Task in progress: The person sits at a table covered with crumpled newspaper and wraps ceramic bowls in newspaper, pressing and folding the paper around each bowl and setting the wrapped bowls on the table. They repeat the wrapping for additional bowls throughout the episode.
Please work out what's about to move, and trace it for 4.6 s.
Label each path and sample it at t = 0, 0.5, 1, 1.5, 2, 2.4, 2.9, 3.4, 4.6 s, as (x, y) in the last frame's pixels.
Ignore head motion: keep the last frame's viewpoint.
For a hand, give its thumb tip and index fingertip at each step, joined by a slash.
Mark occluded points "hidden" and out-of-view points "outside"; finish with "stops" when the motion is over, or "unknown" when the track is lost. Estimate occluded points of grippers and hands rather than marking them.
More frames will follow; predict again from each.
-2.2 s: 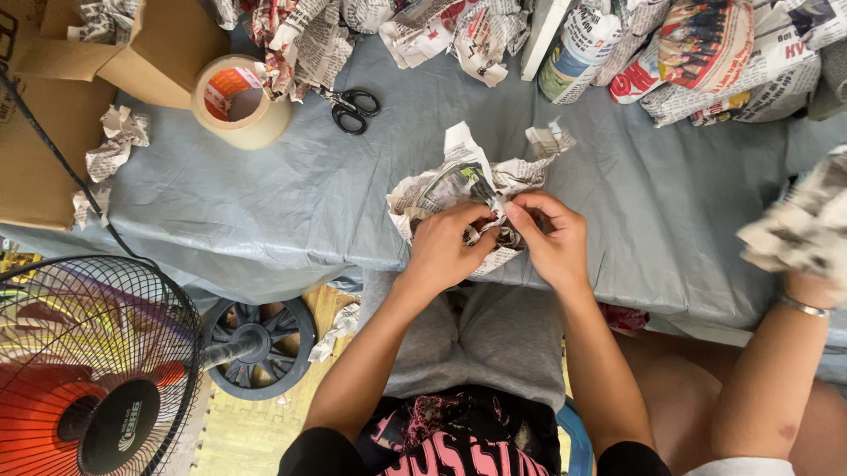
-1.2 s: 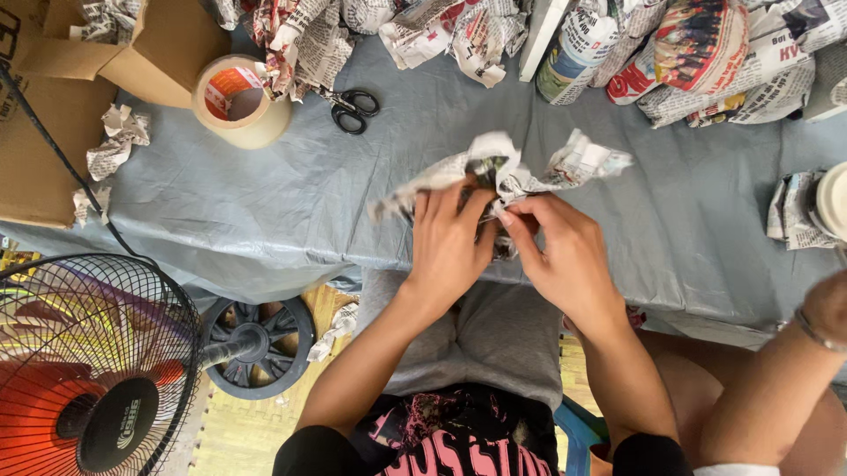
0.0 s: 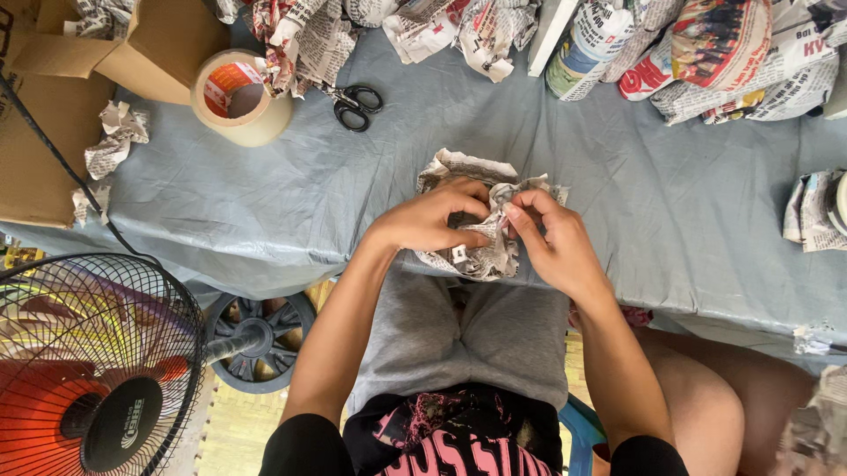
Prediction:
left hand: (485, 248)/(489, 227) (485, 242)/(486, 227) (484, 239)/(487, 225) (483, 238)/(486, 222) (486, 239)/(490, 218) (494, 257)/(490, 226) (487, 254)/(484, 228) (488, 249)/(488, 221) (509, 254)/(517, 184)
right hand: (512, 212)/(511, 211) (502, 229)/(507, 221) (503, 222)/(508, 217) (512, 224)/(510, 219) (504, 237)/(509, 228) (510, 240)/(512, 228) (502, 245)/(509, 235) (508, 239)/(514, 231) (516, 243)/(520, 238)

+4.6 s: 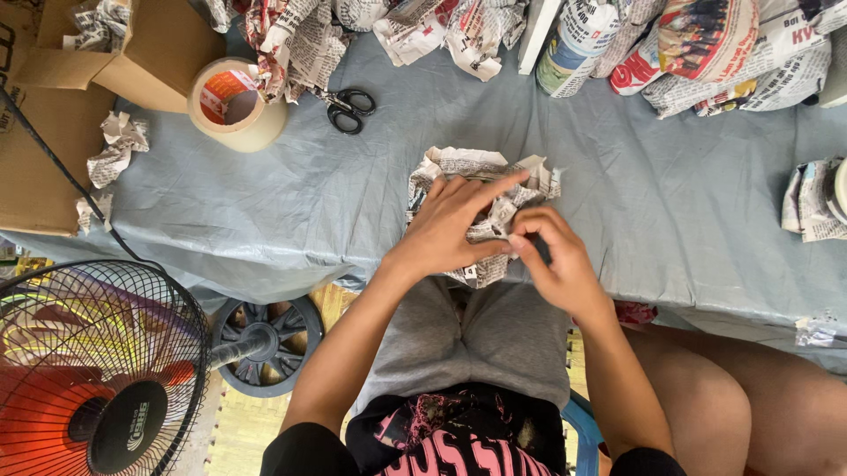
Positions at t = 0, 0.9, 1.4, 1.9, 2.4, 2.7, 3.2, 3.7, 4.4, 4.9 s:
crumpled newspaper wrapping sheet: (483, 212) (475, 204) (477, 205) (483, 217) (466, 224) (458, 216) (447, 218) (448, 207) (460, 209) (475, 202)
small torn newspaper scrap: hidden (509, 239) (640, 304) hidden hidden hidden hidden hidden hidden hidden
left hand: (507, 253)/(513, 182) (477, 229)/(490, 213) (490, 230)/(490, 210) (497, 260)/(492, 173) (454, 276)/(456, 246) (423, 277)/(404, 278) (406, 283)/(400, 225) (377, 206)/(376, 198) (382, 242)/(406, 197) (407, 248)/(409, 216)
right hand: (514, 241)/(518, 235) (530, 261)/(532, 255) (640, 318)/(632, 314) (503, 316)/(521, 275) (524, 289)/(531, 282) (470, 262)/(464, 231) (463, 295)/(466, 227) (468, 300)/(441, 229) (520, 259)/(535, 223) (561, 186)/(571, 190)

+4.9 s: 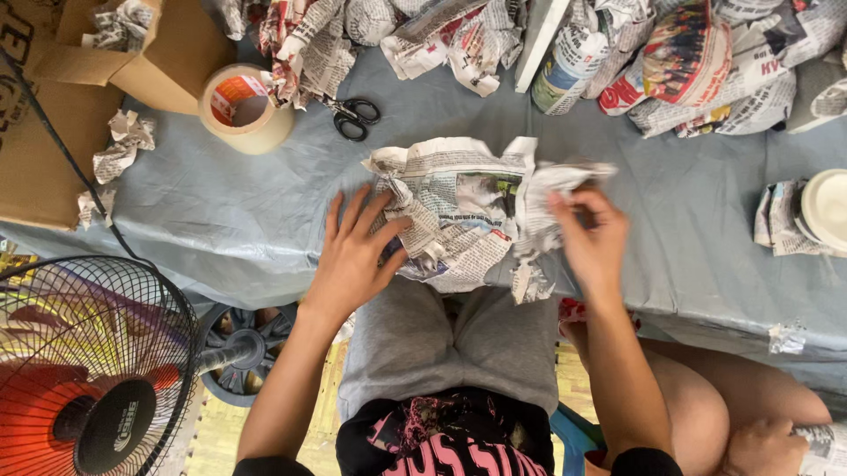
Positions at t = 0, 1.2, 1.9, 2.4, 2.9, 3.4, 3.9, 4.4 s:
crumpled newspaper wrapping sheet: (470, 212) (488, 208) (496, 222) stops
cream ceramic dish on folded newspaper: (827, 209) (827, 209) (827, 209) (827, 209) (842, 206) (792, 175) (693, 187) (609, 151)
left hand: (403, 254)/(406, 223) (439, 255)/(424, 262) (439, 251)/(424, 252) (443, 251)/(443, 241) (446, 250)/(445, 242) (449, 248)/(448, 240) (449, 248)/(449, 241) (450, 248)/(453, 234)
right hand: (551, 199)/(560, 203) (508, 269)/(470, 235) (525, 251)/(517, 233) (674, 227)/(694, 209) (838, 205)/outside (770, 193)/(788, 183) (682, 212)/(700, 192) (629, 180)/(667, 156)

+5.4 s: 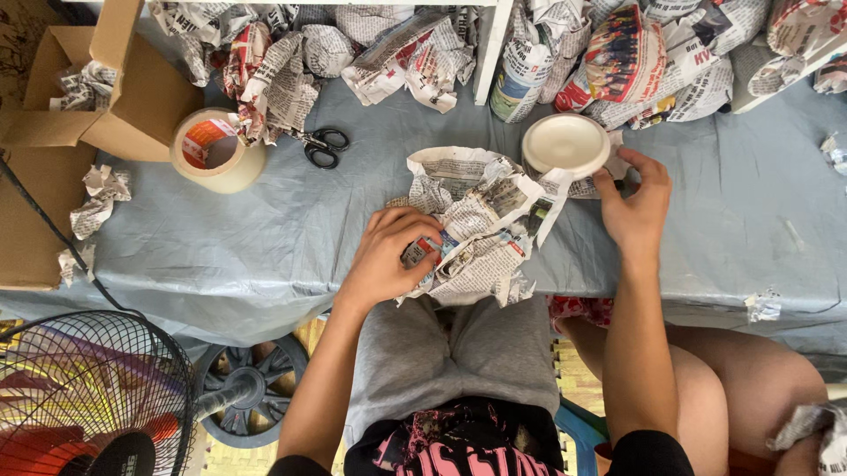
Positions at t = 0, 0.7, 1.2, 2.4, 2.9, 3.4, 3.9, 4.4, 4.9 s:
crumpled newspaper wrapping sheet: (476, 226) (479, 226) (463, 238) (481, 225) (489, 225) (493, 224) (490, 221) (493, 221) (500, 214)
small white ceramic bowl: hidden (626, 135) (504, 209) (473, 220) (473, 222) (476, 222) (484, 223) (490, 221) (493, 218)
crumpled newspaper with colourful photo: (626, 56) (626, 56) (626, 56) (626, 56) (610, 207) (761, 179) (749, 181) stops
left hand: (435, 257)/(435, 245) (437, 263)/(449, 226) (433, 266)/(433, 190) (452, 220)/(429, 185) (452, 227)/(437, 196) (454, 226)/(440, 198) (465, 239)/(437, 202) (412, 263)/(461, 227) (462, 255)/(468, 235)
right hand: (600, 174)/(618, 156) (651, 155)/(651, 151) (536, 199)/(530, 198) (522, 214)/(538, 198) (589, 226)/(607, 208) (649, 217)/(646, 185) (521, 251)/(502, 228) stops

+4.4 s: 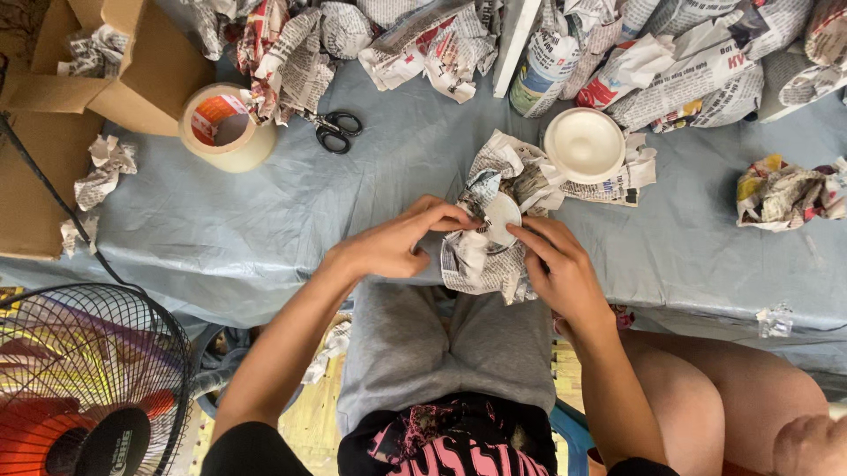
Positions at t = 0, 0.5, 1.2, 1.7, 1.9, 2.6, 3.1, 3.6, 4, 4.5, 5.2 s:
crumpled newspaper wrapping sheet: (503, 218) (510, 211) (527, 209) (526, 210) (531, 210) (533, 209) (533, 209) (534, 205) (528, 203) (516, 202) (503, 205)
small white ceramic bowl: (500, 218) (503, 215) (510, 211) (516, 210) (517, 209) (521, 209) (522, 209) (522, 207) hidden hidden hidden
small torn newspaper scrap: hidden hidden hidden (524, 273) (518, 311) (448, 302) hidden hidden hidden hidden hidden
left hand: (418, 257)/(470, 222) (469, 252)/(477, 232) (475, 228)/(475, 211) (485, 218)/(483, 187) (487, 222)/(488, 198) (489, 222)/(488, 205) (490, 223)/(491, 204) (490, 222)/(495, 205) (489, 223)/(495, 206) (495, 229)/(494, 207) (495, 229)/(483, 170)
right hand: (530, 250)/(512, 227) (529, 251)/(516, 231) (524, 287)/(522, 258) (547, 287)/(539, 274) (534, 319)/(534, 310) (460, 316)/(459, 304) (475, 297)/(463, 286) (496, 326)/(490, 301) (546, 268)/(553, 218) (515, 249)/(517, 233) (501, 231)/(526, 189)

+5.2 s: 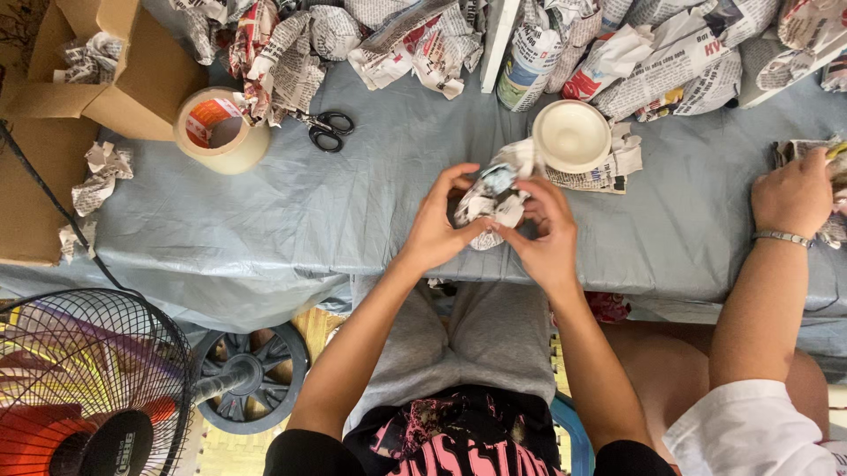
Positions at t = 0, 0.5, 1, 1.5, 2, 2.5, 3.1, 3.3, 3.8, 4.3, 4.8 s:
crumpled newspaper wrapping sheet: (495, 198) (484, 224) (475, 228) (490, 228) (473, 211) (460, 205) (458, 203) (466, 184) (477, 137) (594, 83) (629, 50)
left hand: (488, 223)/(475, 165) (480, 228)/(476, 213) (469, 221)/(469, 204) (473, 190)/(482, 187) (453, 173)/(461, 201) (430, 167)/(443, 187) (423, 161)/(437, 191) (452, 171)/(441, 155) (479, 141)/(447, 113) (569, 104)/(557, 65) (537, 123)/(537, 108)
right hand: (494, 224)/(517, 182) (489, 232)/(493, 218) (476, 258)/(486, 204) (488, 246)/(496, 228) (477, 205)/(476, 209) (477, 163)/(474, 196) (472, 213)/(469, 200) (484, 192)/(477, 187) (495, 183)/(512, 147) (592, 124)/(601, 105) (646, 58)/(670, 78)

